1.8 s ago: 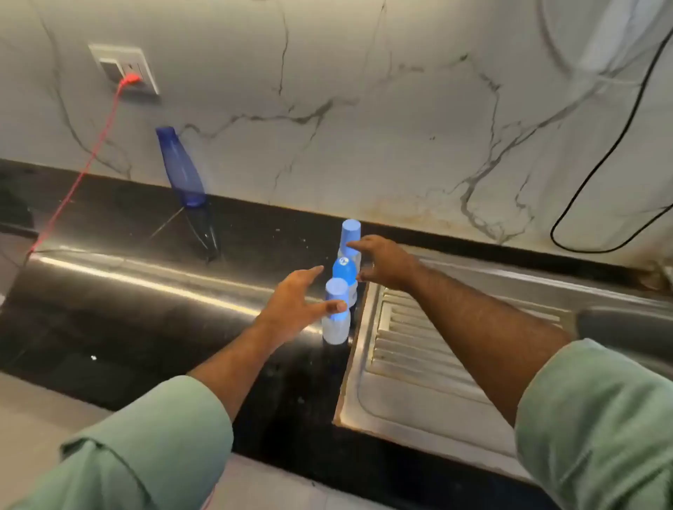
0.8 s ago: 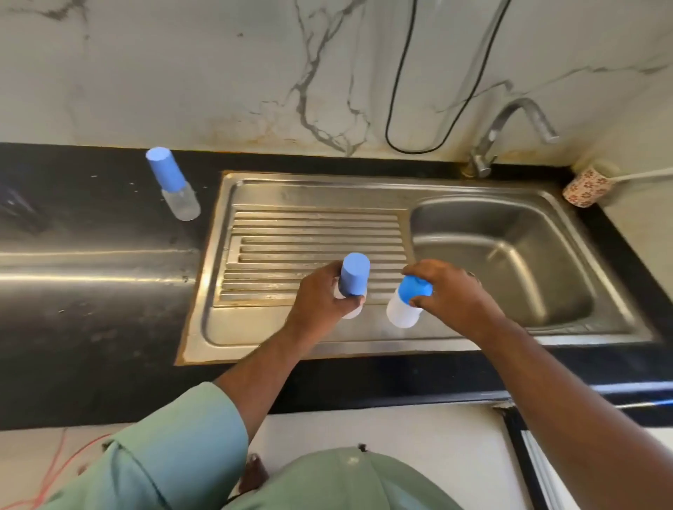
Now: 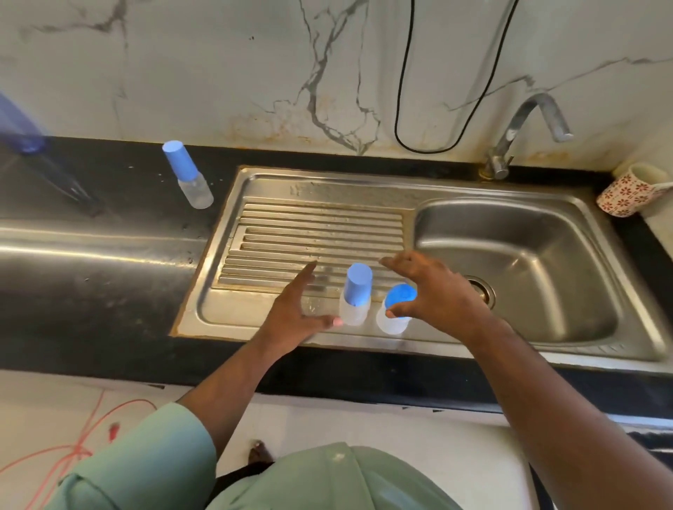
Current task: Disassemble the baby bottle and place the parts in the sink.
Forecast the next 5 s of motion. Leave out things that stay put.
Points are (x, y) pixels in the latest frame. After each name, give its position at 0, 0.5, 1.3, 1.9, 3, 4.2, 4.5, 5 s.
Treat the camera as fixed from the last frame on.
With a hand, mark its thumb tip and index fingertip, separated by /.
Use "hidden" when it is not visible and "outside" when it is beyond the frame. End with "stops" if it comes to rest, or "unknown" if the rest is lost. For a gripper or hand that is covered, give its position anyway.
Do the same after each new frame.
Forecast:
clear baby bottle body: (197, 191) (197, 191) (211, 195) (479, 234) (510, 281) (613, 244) (643, 267) (606, 281)
tall light blue bottle cap: (180, 160) (180, 160) (197, 159) (606, 157) (530, 295) (614, 281) stops
light blue screw ring: hidden hidden hidden (493, 208) (514, 269) (639, 219) (647, 242) (637, 263)
clear silicone nipple: hidden hidden hidden (504, 183) (513, 259) (622, 237) (665, 228) (658, 234)
left hand: (341, 322)/(314, 260) (190, 232)/(172, 203) (211, 200)/(204, 165) (519, 259)/(504, 202) (536, 291)/(517, 264) (635, 254)/(598, 227) (665, 247)/(653, 272) (624, 267)/(602, 271)
right hand: (387, 311)/(379, 254) (195, 214)/(203, 177) (157, 161)/(174, 127) (610, 139)/(609, 139) (541, 284)/(531, 282) (619, 205)/(634, 231) (636, 220)/(640, 245) (627, 247)/(597, 249)

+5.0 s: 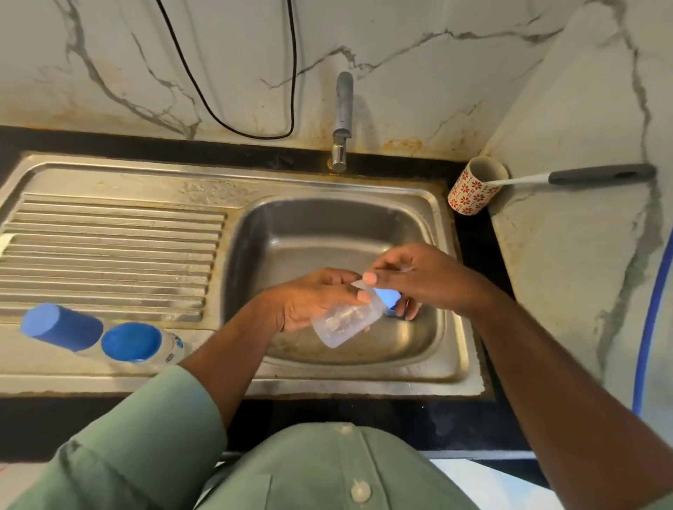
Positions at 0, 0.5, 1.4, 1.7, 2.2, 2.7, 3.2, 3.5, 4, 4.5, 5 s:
clear baby bottle body: (345, 321) (338, 306) (314, 323) (307, 327) stops
light blue screw ring: (387, 297) (413, 257) (381, 305) (379, 296) (378, 293) (369, 321) (376, 320) (387, 307) (375, 340) (368, 336) (368, 335)
clear silicone nipple: (419, 258) (433, 258) (399, 305) (400, 299) (397, 296) hidden hidden hidden hidden hidden hidden
left hand: (374, 301)/(378, 297) (348, 316)/(349, 290) (324, 348)/(322, 305) (369, 276)/(366, 284) (380, 287)/(392, 289) (374, 315)/(384, 316) (373, 310)/(383, 317) (383, 305)/(376, 313) (350, 332)/(355, 323) (350, 345)/(350, 334) (346, 312)/(343, 294)
right hand: (365, 281)/(362, 275) (401, 274)/(405, 242) (374, 318)/(375, 288) (371, 308)/(389, 282) (389, 299)/(390, 286) (375, 322)/(386, 302) (378, 317)/(379, 305) (379, 323)/(384, 291) (383, 335)/(377, 329) (381, 332)/(376, 327) (374, 335)/(360, 308)

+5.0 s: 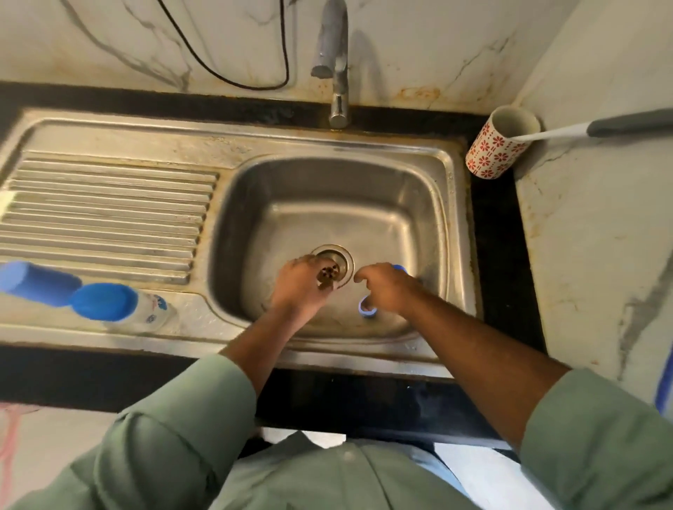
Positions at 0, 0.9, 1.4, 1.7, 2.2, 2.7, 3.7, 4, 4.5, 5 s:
printed baby bottle body: (149, 310) (132, 323) (191, 287) (233, 249) (233, 227) (229, 232) (288, 237) (262, 261) (236, 243) (281, 231)
rounded bright blue bottle cap: (104, 302) (110, 300) (207, 264) (271, 216) (279, 266) (277, 292) stops
bright blue screw ring: hidden hidden (186, 276) (239, 235) (234, 205) (227, 208) (299, 239) (284, 218) (273, 205) (311, 224)
clear silicone nipple: hidden hidden hidden (245, 228) (234, 194) (227, 198) hidden hidden (291, 188) (328, 224)
left hand: (335, 281)/(335, 262) (132, 341)/(98, 307) (199, 295)/(185, 259) (245, 252)/(232, 218) (248, 217)/(231, 194) (240, 222)/(221, 202) (304, 261)/(290, 227) (264, 221)/(313, 268) (230, 205)/(279, 234) (284, 238)/(279, 217)
right hand: (365, 307)/(354, 278) (71, 334)/(91, 281) (180, 272)/(189, 254) (260, 209)/(258, 208) (268, 274)/(273, 258) (271, 295)/(274, 266) (282, 197)/(311, 243) (268, 184)/(296, 224) (294, 226)/(261, 186) (309, 239)/(309, 208)

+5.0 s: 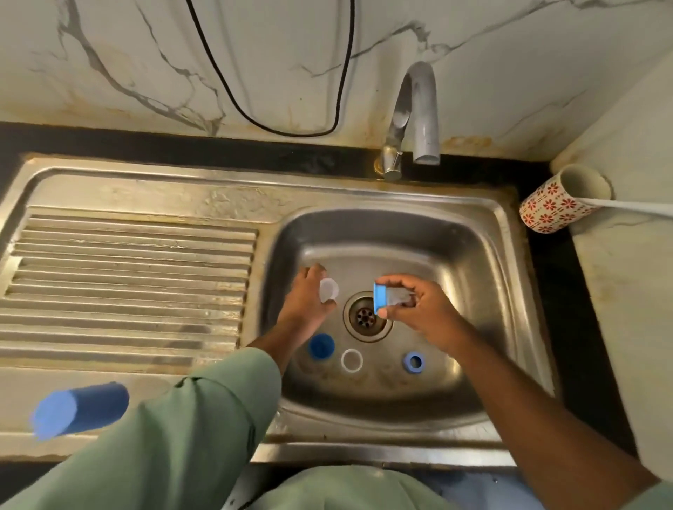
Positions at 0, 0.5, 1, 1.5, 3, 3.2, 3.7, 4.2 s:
printed baby bottle body: (327, 290) (320, 298) (314, 305) (306, 307) stops
bright blue screw ring: (380, 299) (360, 304) (371, 309) (375, 309) (371, 337) (351, 321) (372, 285) (337, 283)
clear silicone nipple: (399, 299) (377, 305) (389, 311) (392, 309) hidden hidden hidden hidden
left hand: (335, 301)/(327, 277) (313, 313)/(311, 290) (308, 315)/(312, 296) (321, 299)/(302, 265) (362, 303)/(377, 330) (342, 296)/(358, 315) (341, 271)/(329, 269) (329, 256)/(323, 259)
right hand: (378, 314)/(376, 281) (358, 315)/(362, 285) (368, 321)/(376, 293) (374, 323)/(380, 294) (375, 333)/(365, 318) (344, 340)/(350, 306) (366, 294)/(374, 273) (334, 300)/(338, 272)

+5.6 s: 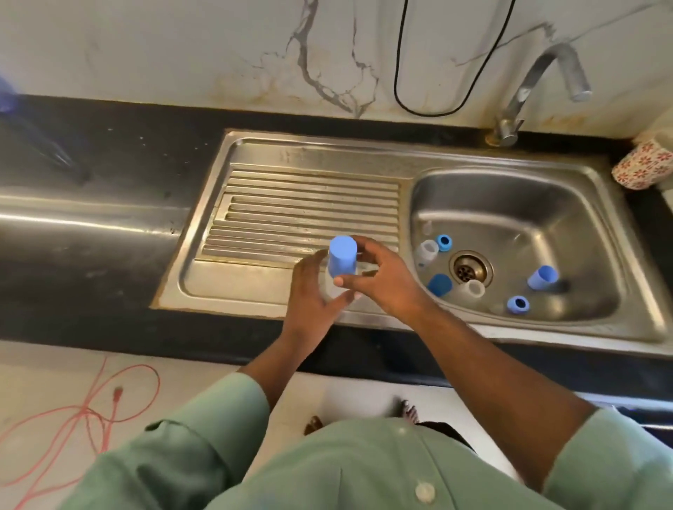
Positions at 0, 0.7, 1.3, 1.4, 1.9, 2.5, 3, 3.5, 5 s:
clear baby bottle body: (339, 286) (467, 237) (491, 242) (490, 242) (507, 241) (524, 238) (520, 229) (539, 235) (533, 243)
tall light blue bottle cap: (343, 257) (543, 214) (512, 246) (508, 240) (508, 233) stops
light blue screw ring: hidden (489, 220) (509, 226) (508, 226) (528, 225) (548, 212) (573, 196) (652, 161) (581, 229)
clear silicone nipple: hidden (484, 220) (504, 227) (502, 227) (528, 225) hidden hidden (656, 160) (593, 236)
left hand: (354, 293)/(327, 255) (496, 237)/(484, 216) (512, 241)/(501, 221) (511, 240)/(498, 220) (527, 243)/(511, 204) (538, 249)/(525, 210) (532, 199)/(553, 242) (558, 205)/(558, 246) (568, 222)/(568, 237)
right hand: (334, 281)/(342, 242) (542, 211)/(547, 208) (524, 238)/(520, 235) (518, 232)/(513, 225) (541, 212)/(538, 211) (537, 226)/(532, 242) (545, 184)/(552, 192) (626, 194)/(621, 163) (566, 246)/(577, 218)

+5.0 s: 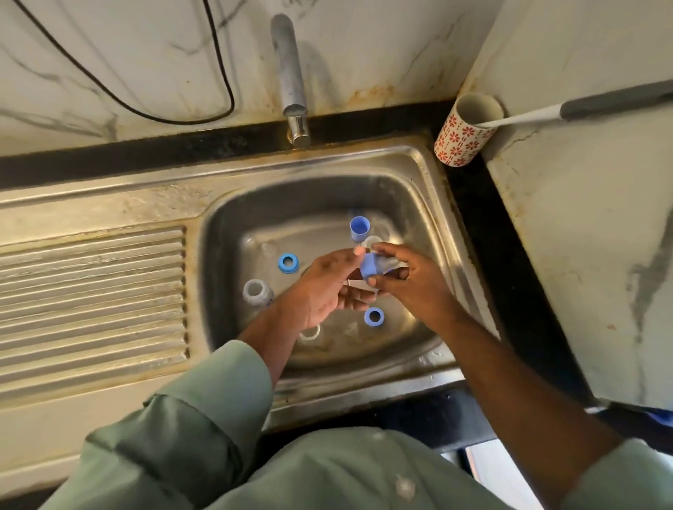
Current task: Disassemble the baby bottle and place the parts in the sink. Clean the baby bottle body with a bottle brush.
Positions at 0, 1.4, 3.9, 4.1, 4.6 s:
light blue screw ring: (369, 265) (386, 284) (370, 286) stops
white bottle brush with gray handle: (564, 110) (564, 110) outside (557, 174) (482, 288)
left hand: (363, 250)/(375, 261) (363, 284)/(341, 290) (448, 166)/(450, 128) (407, 187)/(404, 170) (382, 256)/(375, 235)
right hand: (366, 282)/(370, 245) (396, 285)/(386, 274) outside (558, 176)/(550, 161) (472, 295)/(476, 280)

